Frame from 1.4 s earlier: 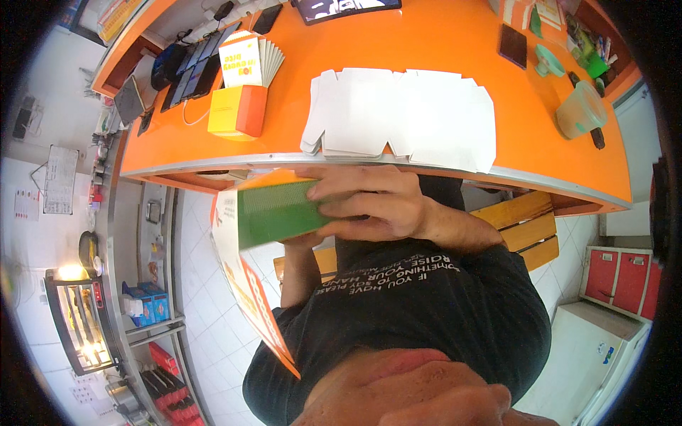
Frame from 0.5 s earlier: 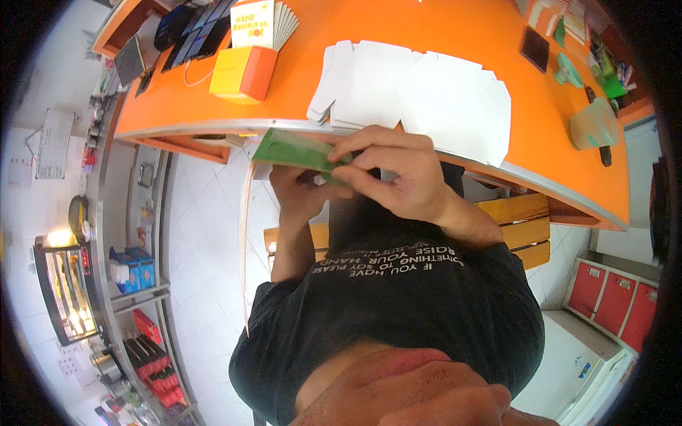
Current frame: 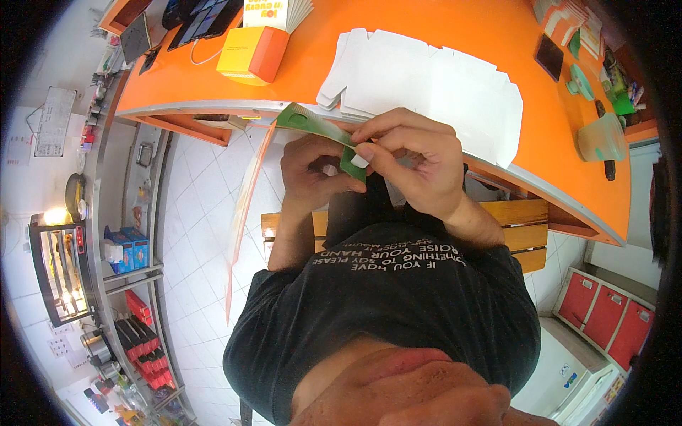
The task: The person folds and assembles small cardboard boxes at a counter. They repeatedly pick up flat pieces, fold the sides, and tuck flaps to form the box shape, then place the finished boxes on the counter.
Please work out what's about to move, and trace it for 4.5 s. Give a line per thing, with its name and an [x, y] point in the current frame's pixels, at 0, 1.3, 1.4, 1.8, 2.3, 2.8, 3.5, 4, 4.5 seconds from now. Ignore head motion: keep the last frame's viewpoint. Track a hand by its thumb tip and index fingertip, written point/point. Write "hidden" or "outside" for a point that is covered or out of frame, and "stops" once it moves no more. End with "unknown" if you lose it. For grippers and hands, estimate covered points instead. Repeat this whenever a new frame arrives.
printed yellow, orange and green cardboard box: [298, 126] [293, 149] [293, 152] [282, 170] [284, 166] [265, 164] [268, 178] [302, 166] [310, 165]
left hand: [370, 190]/[351, 150] [356, 181]/[338, 146] [353, 172]/[333, 144] [286, 163]/[291, 143] [266, 196]/[274, 165] [276, 184]/[275, 178] [298, 204]/[292, 177] [311, 210]/[308, 190] [287, 196]/[295, 191]
right hand: [363, 152]/[362, 152] [365, 182]/[363, 165] [363, 189]/[357, 172] [345, 202]/[320, 187] [328, 203]/[319, 194] [318, 205]/[307, 194] [312, 215]/[309, 206] [315, 200]/[307, 166] [308, 214]/[292, 169]

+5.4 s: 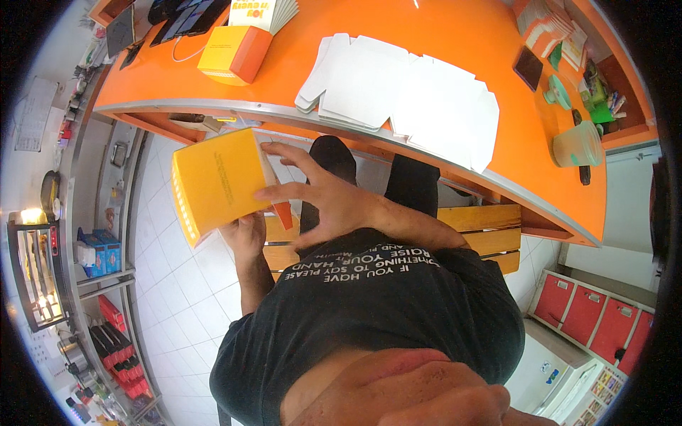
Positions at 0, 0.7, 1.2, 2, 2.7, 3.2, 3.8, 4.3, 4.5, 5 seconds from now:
printed yellow, orange and green cardboard box: [224, 186] [234, 199] [238, 178] [248, 155] [292, 187] [270, 160] [246, 165] [266, 170] [253, 196] [256, 205]
left hand: [240, 216]/[247, 192] [264, 224]/[236, 202] [267, 211]/[256, 188] [246, 169]/[259, 162] [241, 195]/[238, 158] [257, 191]/[253, 170] [257, 201]/[245, 173] [271, 225]/[250, 178] [281, 219]/[277, 188] [313, 211]/[295, 184]
right hand: [294, 252]/[260, 194] [287, 204]/[288, 173] [282, 207]/[281, 195] [282, 202]/[261, 186] [302, 186]/[318, 152] [313, 190]/[322, 134] [319, 166]/[335, 140] [332, 192]/[329, 172] [330, 204]/[327, 184] [323, 194]/[325, 182]

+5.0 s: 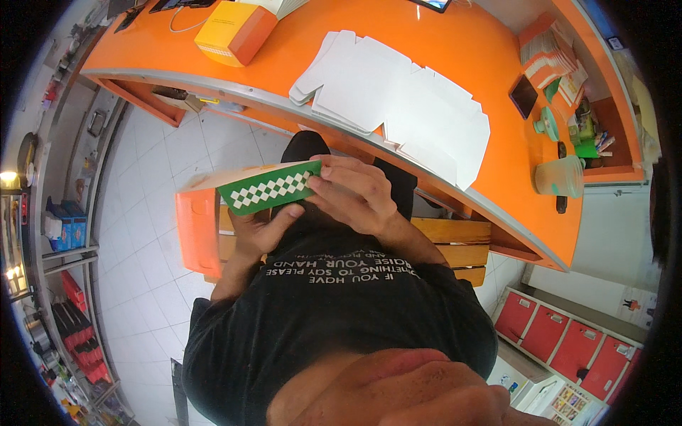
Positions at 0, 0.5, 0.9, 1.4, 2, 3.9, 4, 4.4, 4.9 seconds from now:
printed yellow, orange and green cardboard box: [234, 196] [231, 176] [233, 175] [233, 167] [233, 169] [247, 185] [248, 186] [253, 182] [257, 175]
left hand: [292, 208]/[277, 178] [283, 186]/[274, 172] [287, 186]/[277, 172] [288, 185]/[285, 172] [276, 194]/[271, 178] [251, 186]/[253, 186] [258, 187]/[258, 186] [277, 185]/[279, 175] [293, 231]/[275, 175]
right hand: [306, 193]/[311, 181] [304, 192]/[303, 179] [311, 185]/[305, 173] [307, 189]/[305, 178] [301, 192]/[300, 180] [291, 208]/[292, 200] [289, 207]/[292, 200] [287, 198]/[295, 189] [290, 189]/[295, 181]

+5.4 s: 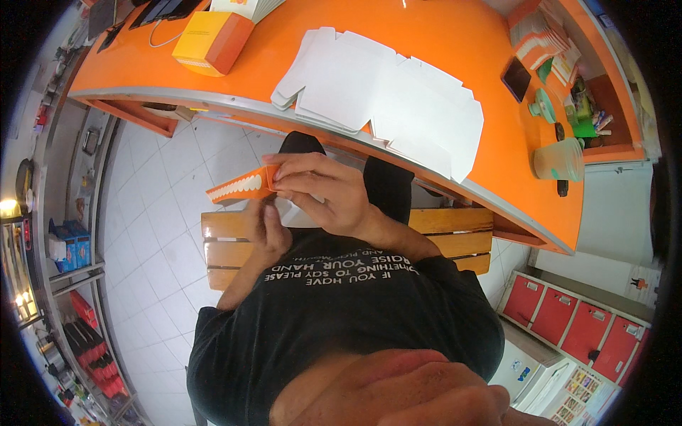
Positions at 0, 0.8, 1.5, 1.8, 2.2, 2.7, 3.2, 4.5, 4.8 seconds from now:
printed yellow, orange and green cardboard box: [247, 186] [252, 181] [278, 196] [270, 204] [293, 154] [196, 3] [231, 27] hidden outside
printed yellow, orange and green cardboard box: [384, 96] [384, 96] [384, 96] [384, 96] [384, 96] [384, 96] [384, 96] [268, 66] [230, 159]
left hand: [278, 210]/[263, 177] [277, 227]/[259, 180] [244, 185]/[244, 169] [225, 182]/[227, 175] [278, 219]/[210, 156] [214, 44]/[184, 3] [235, 45]/[226, 12] [286, 134]/[271, 100] [217, 132]/[212, 109]
right hand: [283, 195]/[277, 187] [281, 198]/[273, 184] [292, 189]/[289, 172] [286, 202]/[277, 168] [302, 162]/[292, 142] [282, 239]/[254, 181] [368, 238]/[365, 201] [334, 190]/[345, 138] [370, 164]/[372, 145]

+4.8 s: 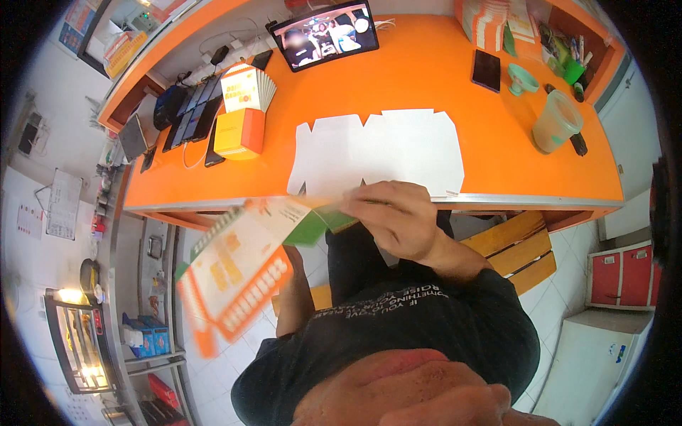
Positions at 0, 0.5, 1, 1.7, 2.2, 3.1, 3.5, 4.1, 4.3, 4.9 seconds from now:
printed yellow, orange and green cardboard box: [266, 245] [256, 212] [283, 255] [283, 220] [266, 222] [291, 226] [283, 247] [283, 249] [277, 229] [280, 243]
left hand: [257, 228]/[249, 211] [267, 254]/[263, 221] [269, 265]/[261, 230] [286, 254]/[279, 221] [258, 278]/[239, 250] [324, 255]/[304, 225] [327, 248]/[306, 231] [227, 273]/[249, 229] [269, 286]/[267, 231] [309, 253]/[306, 248]
right hand: [358, 220]/[346, 206] [347, 255]/[339, 249] [337, 252]/[336, 245] [332, 255]/[321, 240] [333, 242]/[334, 218] [334, 244]/[332, 235] [331, 261]/[325, 247] [330, 249]/[321, 236] [324, 265]/[313, 259] [324, 257]/[321, 252]

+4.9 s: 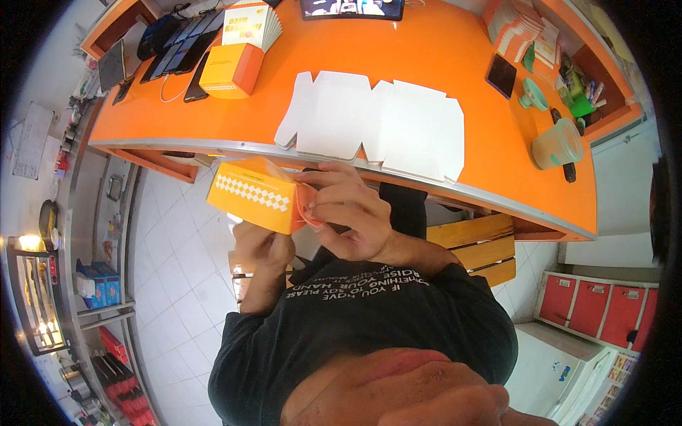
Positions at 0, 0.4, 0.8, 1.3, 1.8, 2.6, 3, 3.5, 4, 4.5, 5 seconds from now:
printed yellow, orange and green cardboard box: [259, 196] [261, 188] [261, 190] [275, 201] [287, 186] [266, 208] [240, 201] [249, 202] [286, 202] [300, 213] [262, 191]
left hand: [291, 212]/[289, 206] [309, 217]/[298, 202] [312, 220]/[300, 206] [308, 229]/[297, 197] [308, 232]/[302, 208] [282, 255]/[266, 221] [277, 240]/[256, 212] [289, 213]/[256, 189] [271, 230]/[286, 216] [255, 233]/[262, 183] [248, 240]/[244, 197]
right hand: [312, 220]/[313, 214] [313, 223]/[316, 219] [316, 227]/[319, 217] [315, 246]/[312, 235] [314, 224]/[307, 209] [306, 251]/[298, 205] [305, 239]/[304, 230] [302, 233]/[299, 220] [308, 242]/[289, 209] [301, 238]/[316, 220] [314, 212]/[304, 174]

